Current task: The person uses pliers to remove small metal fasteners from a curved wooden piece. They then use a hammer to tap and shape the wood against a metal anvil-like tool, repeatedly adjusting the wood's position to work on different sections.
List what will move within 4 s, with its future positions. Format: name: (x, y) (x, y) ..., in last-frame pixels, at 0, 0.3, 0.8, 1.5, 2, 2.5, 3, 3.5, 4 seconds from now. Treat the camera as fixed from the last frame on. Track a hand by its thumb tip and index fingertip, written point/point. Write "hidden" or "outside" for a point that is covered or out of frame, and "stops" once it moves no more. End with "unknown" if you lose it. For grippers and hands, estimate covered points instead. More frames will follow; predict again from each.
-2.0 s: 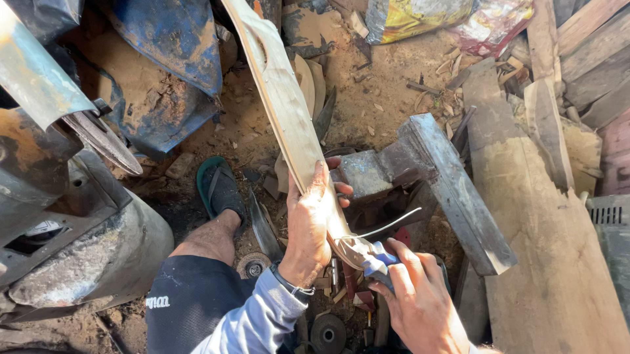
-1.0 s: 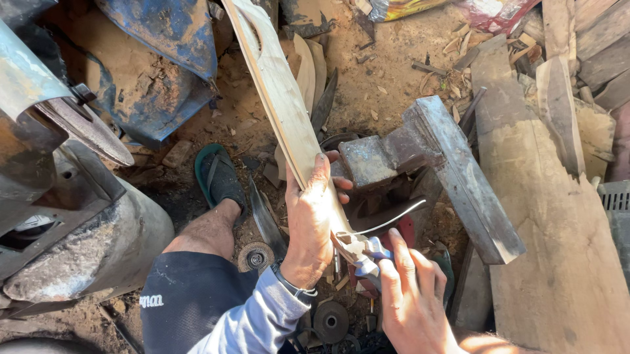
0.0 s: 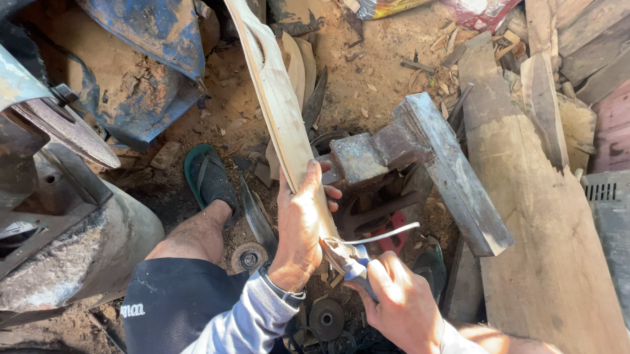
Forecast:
curved wooden sheath: (286, 131) (297, 147) (304, 158) (431, 155) (427, 165) (381, 122) (356, 104) (382, 121) (354, 143)
blue-handled pliers: (356, 265) (358, 258) (361, 251) (362, 187) (362, 161) (365, 187) stops
thin metal wire: (382, 236) (372, 219) (369, 210) hidden hidden hidden (307, 344) (339, 297) (373, 248)
left hand: (310, 165)/(315, 160) (329, 180)/(300, 153) (348, 210)/(346, 207) (375, 229)/(376, 202) (363, 236)/(362, 219) (369, 216)/(370, 199) (343, 193)/(367, 167) (357, 201)/(375, 182) (336, 181)/(348, 145)
right hand: (352, 288)/(370, 276) (347, 278)/(366, 264) (351, 279)/(369, 262) (393, 226)/(389, 220) (361, 196)/(372, 172) (372, 235)/(370, 203) (328, 343)/(314, 284) (303, 352)/(281, 312) (394, 259)/(388, 250)

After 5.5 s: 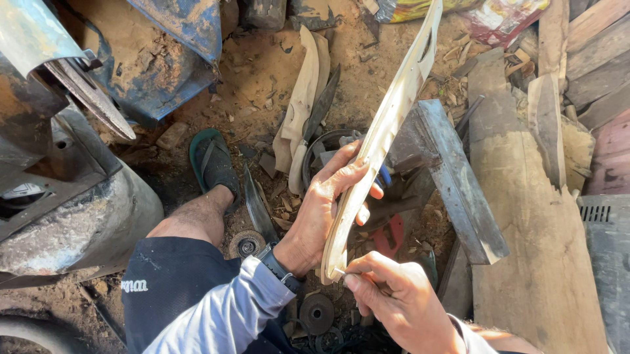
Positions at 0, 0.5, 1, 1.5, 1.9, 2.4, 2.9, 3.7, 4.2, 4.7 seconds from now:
curved wooden sheath: (379, 143) (387, 132) (367, 141) (373, 166) (373, 161) (371, 164) (372, 160) (369, 155) (326, 129) (309, 119)
blue-handled pliers: (383, 176) (383, 176) (383, 176) hidden hidden hidden hidden hidden (365, 163) (376, 184)
thin metal wire: (341, 272) (348, 249) (349, 258) (350, 267) hidden hidden hidden hidden (391, 244) (386, 226)
left hand: (360, 166)/(373, 146) (379, 155)/(386, 138) (378, 156)/(377, 151) (382, 178)/(380, 172) (384, 179)/(380, 169) (384, 181)/(382, 177) (384, 179)/(374, 159) (384, 183)/(372, 161) (329, 129)/(345, 140) (320, 135)/(305, 116)
right hand: (351, 282)/(351, 281) (358, 273)/(355, 251) (355, 260)/(353, 251) (364, 281)/(362, 269) (363, 278)/(364, 269) (365, 278)/(363, 269) (362, 275)/(354, 277) (362, 274)/(347, 272) (362, 187)/(377, 161) (373, 186)/(372, 192)

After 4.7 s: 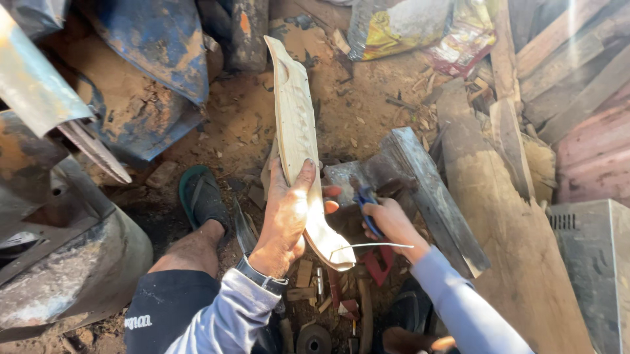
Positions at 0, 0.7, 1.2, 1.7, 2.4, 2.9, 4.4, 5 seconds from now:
curved wooden sheath: (298, 148) (291, 145) (314, 156) (329, 191) (329, 188) (329, 187) (316, 190) (319, 185)
blue-handled pliers: (365, 204) (368, 261) (370, 269) (379, 258) (380, 250) (378, 248) (384, 209) (369, 183)
thin metal wire: (377, 245) (379, 238) (381, 242) (385, 219) (381, 217) (380, 217) (349, 206) (343, 230)
left hand: (310, 162)/(295, 144) (301, 157)/(287, 139) (310, 156)/(299, 149) (355, 228)/(360, 231) (351, 221)/(357, 234) (348, 219)/(354, 233) (329, 215)/(334, 224) (338, 231)/(343, 236)
right hand: (362, 206)/(362, 212) (383, 286)/(385, 260) (370, 288)/(382, 267) (369, 279)/(389, 271) (375, 278)/(388, 259) (372, 275)/(384, 257) (372, 224)/(388, 226) (351, 231)/(350, 215)

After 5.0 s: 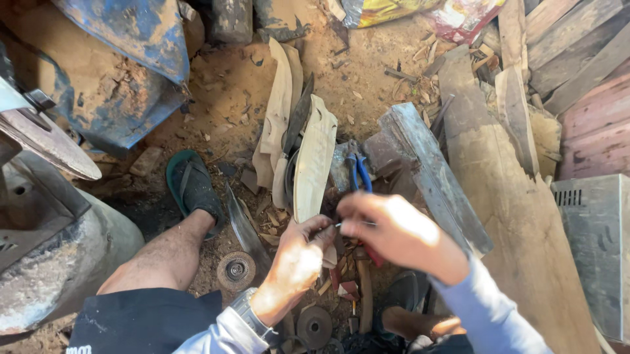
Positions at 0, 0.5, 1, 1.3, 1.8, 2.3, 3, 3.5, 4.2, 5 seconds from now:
curved wooden sheath: (311, 177) (312, 176) (310, 104) (330, 114) (354, 122) (393, 133) (401, 151) (381, 181) (365, 186) (357, 198)
thin metal wire: (340, 225) (355, 235) (367, 239) (362, 252) (346, 255) hidden hidden hidden hidden hidden
left hand: (334, 227)/(339, 232) (314, 229)/(312, 211) (310, 192)/(306, 170) (329, 191)/(324, 168) (343, 205)/(337, 188) (362, 234)/(352, 197) (376, 245)/(356, 217) (375, 232)/(359, 226) (374, 227)/(370, 193) (364, 220)/(366, 195)
right hand: (348, 227)/(346, 209) (362, 241)/(356, 234) (376, 247)/(370, 242) (373, 261)/(370, 257) (351, 267)/(357, 263) (354, 268)/(341, 262) (353, 270)/(343, 279) (351, 297)/(349, 289) (357, 290)/(345, 286) (358, 300)/(359, 294)

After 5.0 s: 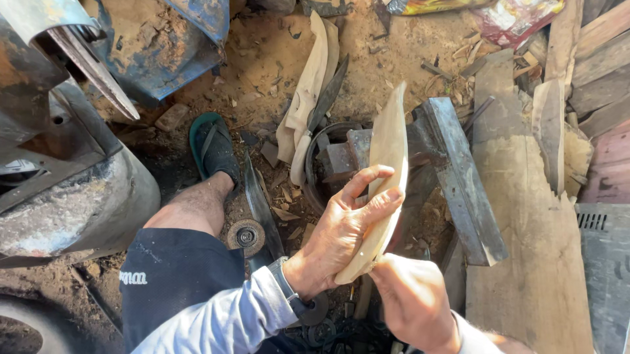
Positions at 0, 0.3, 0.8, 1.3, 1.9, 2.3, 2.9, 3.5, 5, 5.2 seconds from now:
curved wooden sheath: (390, 177) (393, 166) (383, 169) (386, 185) (387, 179) (388, 175) (394, 170) (399, 169) (389, 144) (352, 156)
left hand: (395, 196)/(396, 176) (395, 202)/(399, 177) (387, 195)/(396, 175) (379, 196)/(389, 181) (380, 197)/(394, 179) (384, 198)/(398, 183) (382, 196)/(397, 179) (390, 200)/(405, 184) (377, 173)/(391, 153) (371, 169)/(355, 167)
right hand: (374, 274)/(374, 269) (378, 268)/(364, 264) (382, 269)/(371, 263) (378, 272)/(374, 271) (382, 273)/(377, 263) (388, 274)/(368, 271) (377, 280)/(368, 276) (386, 278)/(371, 285) (379, 245)/(360, 233) (359, 243)/(360, 238)

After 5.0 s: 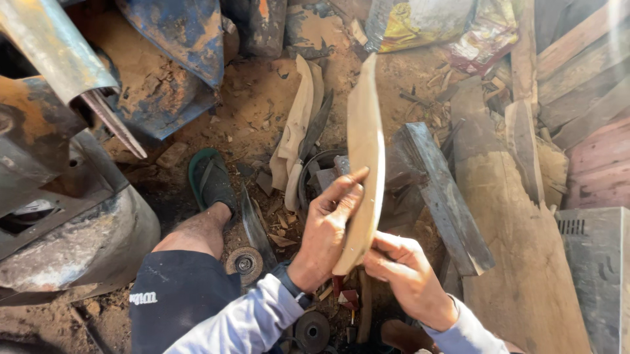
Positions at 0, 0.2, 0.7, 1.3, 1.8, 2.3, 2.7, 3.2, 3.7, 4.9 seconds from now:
curved wooden sheath: (366, 162) (337, 175) (317, 115) (296, 117) (305, 122) (312, 129) (325, 154) (331, 176) (323, 178) (323, 189)
blue-handled pliers: (368, 186) (368, 186) (370, 182) (390, 233) (373, 246) (374, 250) (369, 254) (372, 256) (379, 250) (376, 180)
thin metal wire: hidden hidden (373, 238) (363, 212) (370, 224) (370, 231) (369, 225) (367, 220) (341, 207) (367, 222)
left hand: (358, 188)/(370, 170) (355, 185)/(341, 184) (318, 177)/(326, 162) (306, 160)/(316, 144) (319, 167)/(328, 160) (324, 170)/(333, 165) (331, 174)/(332, 168) (356, 231)/(353, 229) (335, 224)/(332, 227) (321, 237)/(298, 205)
right hand: (366, 253)/(349, 244) (350, 253)/(350, 249) (354, 199)/(374, 178) (378, 248)/(395, 232) (377, 268)/(391, 249) (378, 272)/(388, 252) (368, 274)/(383, 259) (368, 275)/(385, 264) (372, 266)/(388, 258) (377, 230)/(378, 230)

